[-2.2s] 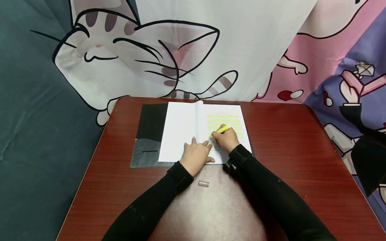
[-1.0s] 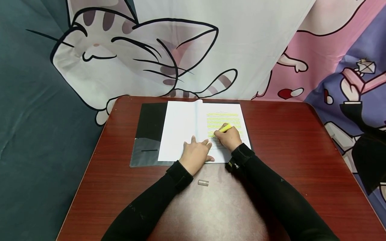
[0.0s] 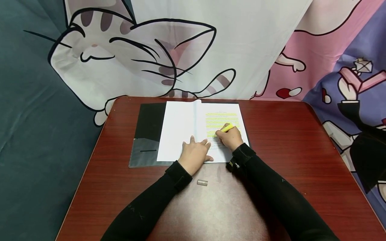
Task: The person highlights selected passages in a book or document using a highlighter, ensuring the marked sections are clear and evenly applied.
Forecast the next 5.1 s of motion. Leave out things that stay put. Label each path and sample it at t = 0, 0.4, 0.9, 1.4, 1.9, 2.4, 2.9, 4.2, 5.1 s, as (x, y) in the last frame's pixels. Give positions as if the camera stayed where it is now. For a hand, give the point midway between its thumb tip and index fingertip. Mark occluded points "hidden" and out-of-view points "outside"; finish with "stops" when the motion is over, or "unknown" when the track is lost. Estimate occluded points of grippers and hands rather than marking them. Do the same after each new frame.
yellow highlighter: (226, 129) (227, 129) (228, 129) (229, 129) (230, 129) (232, 129) (234, 129) (238, 129) (240, 128)
right hand: (215, 134) (216, 134) (217, 134) (218, 134) (220, 134) (221, 134) (222, 134) (227, 134) (228, 134)

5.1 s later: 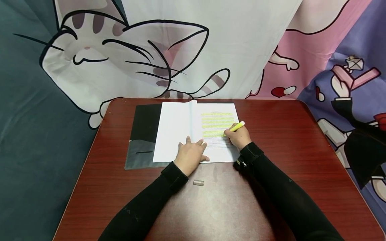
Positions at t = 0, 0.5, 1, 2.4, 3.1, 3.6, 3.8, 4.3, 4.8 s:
yellow highlighter: (235, 128) (237, 128) (238, 128) (242, 128) (244, 128) (245, 127) (245, 127) (247, 127) (249, 127)
right hand: (224, 133) (225, 134) (227, 133) (231, 132) (232, 132) (233, 133) (234, 133) stops

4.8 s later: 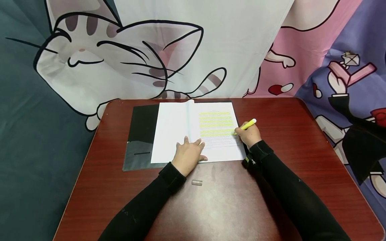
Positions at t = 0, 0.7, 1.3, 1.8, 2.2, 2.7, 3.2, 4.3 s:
yellow highlighter: (246, 126) (247, 127) (253, 124) (228, 124) (215, 129) (213, 130) stops
right hand: (234, 132) (235, 132) (239, 126) (213, 123) (202, 131) (201, 133) stops

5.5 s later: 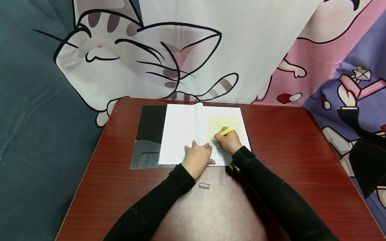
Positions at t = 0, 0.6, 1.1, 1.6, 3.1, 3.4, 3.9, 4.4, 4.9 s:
yellow highlighter: (224, 133) (225, 133) (227, 133) (228, 133) (232, 133) (233, 133) (234, 133) stops
right hand: (213, 138) (215, 138) (216, 137) (217, 138) (222, 138) (222, 138) (222, 138) stops

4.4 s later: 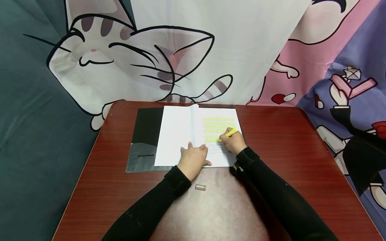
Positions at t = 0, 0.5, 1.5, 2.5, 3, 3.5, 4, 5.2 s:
yellow highlighter: (230, 134) (231, 134) (234, 134) (237, 133) (239, 134) (240, 133) (242, 133) (244, 134)
right hand: (219, 139) (221, 139) (224, 139) (226, 139) (228, 139) (229, 139) (230, 139) (233, 139)

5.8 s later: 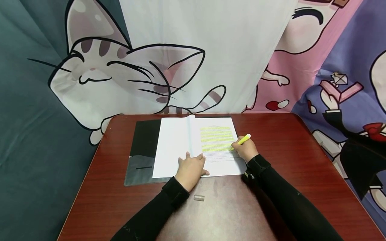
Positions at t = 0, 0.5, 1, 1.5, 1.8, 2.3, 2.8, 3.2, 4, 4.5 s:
yellow highlighter: (242, 141) (243, 141) (244, 141) (246, 140) (247, 140) (248, 140) (252, 141) (272, 147) stops
left hand: (203, 166) (203, 165) (202, 166) (203, 165) (203, 166) (203, 165) (202, 165) (201, 166) (198, 170) (199, 190)
right hand: (231, 146) (233, 146) (235, 146) (236, 146) (237, 146) (237, 145) (239, 144) (258, 141) stops

